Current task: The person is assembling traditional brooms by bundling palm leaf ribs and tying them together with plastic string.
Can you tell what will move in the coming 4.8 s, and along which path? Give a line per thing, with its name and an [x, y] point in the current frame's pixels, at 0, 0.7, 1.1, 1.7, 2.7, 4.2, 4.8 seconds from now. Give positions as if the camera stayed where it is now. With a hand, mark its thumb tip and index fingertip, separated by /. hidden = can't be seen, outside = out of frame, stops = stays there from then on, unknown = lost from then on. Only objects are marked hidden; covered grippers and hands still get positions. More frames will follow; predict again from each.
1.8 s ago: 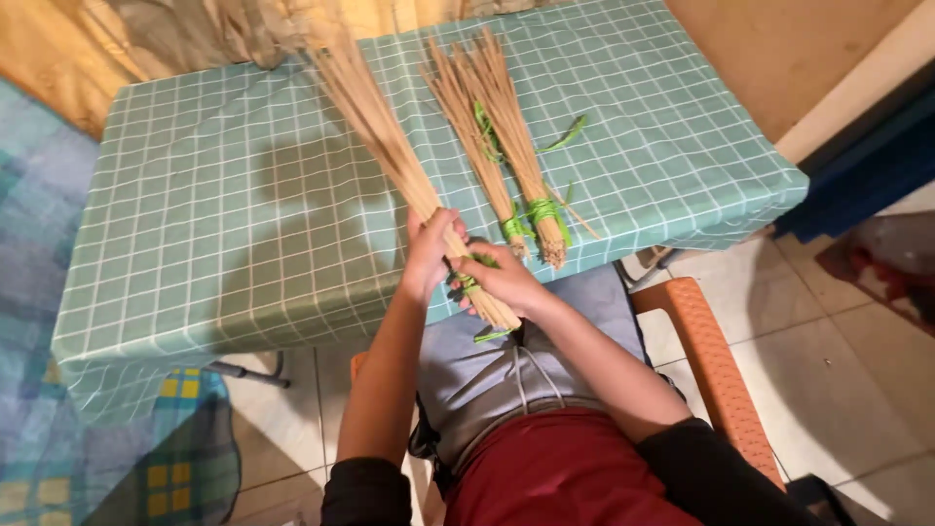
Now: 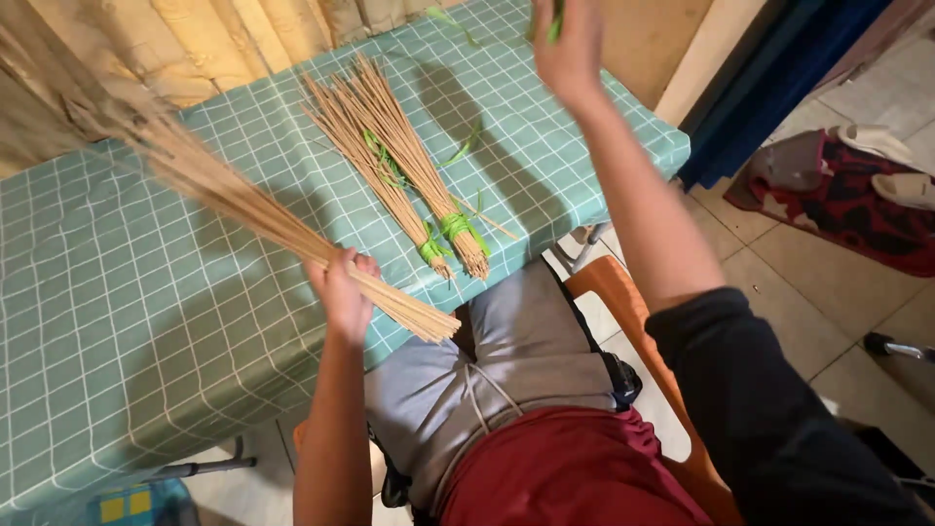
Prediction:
thick bundle of palm leaf ribs: [285, 231] [322, 227] [333, 228] [331, 208] stops
green plastic string: hidden [494, 155] [503, 137] stops
left hand: [353, 245]/[337, 249] [351, 231]/[341, 226] [335, 205]/[338, 230] [333, 228]/[344, 234] [297, 230]/[321, 239] [255, 249]/[281, 266] [262, 239]/[286, 254]

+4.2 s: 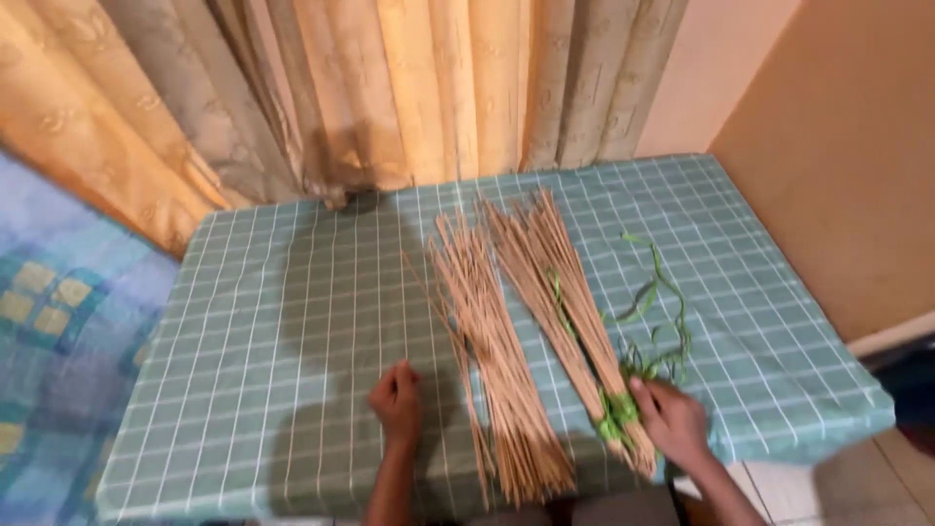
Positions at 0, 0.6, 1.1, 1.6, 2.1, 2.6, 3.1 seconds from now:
thin tied bundle of palm leaf ribs: [555, 333] [555, 333] [555, 333] [562, 344] [503, 373] [411, 373] [388, 387]
left hand: [405, 356]/[419, 377] [414, 351]/[427, 370] [433, 362]/[446, 382] [439, 370]/[450, 392] [515, 394]/[503, 377] [458, 376]/[465, 355] [457, 379]/[471, 386]
right hand: [637, 379]/[647, 401] [637, 380]/[641, 399] [591, 382]/[602, 395] [562, 375]/[570, 398] [507, 453]/[527, 443] [578, 423]/[583, 401] [561, 427]/[568, 397]

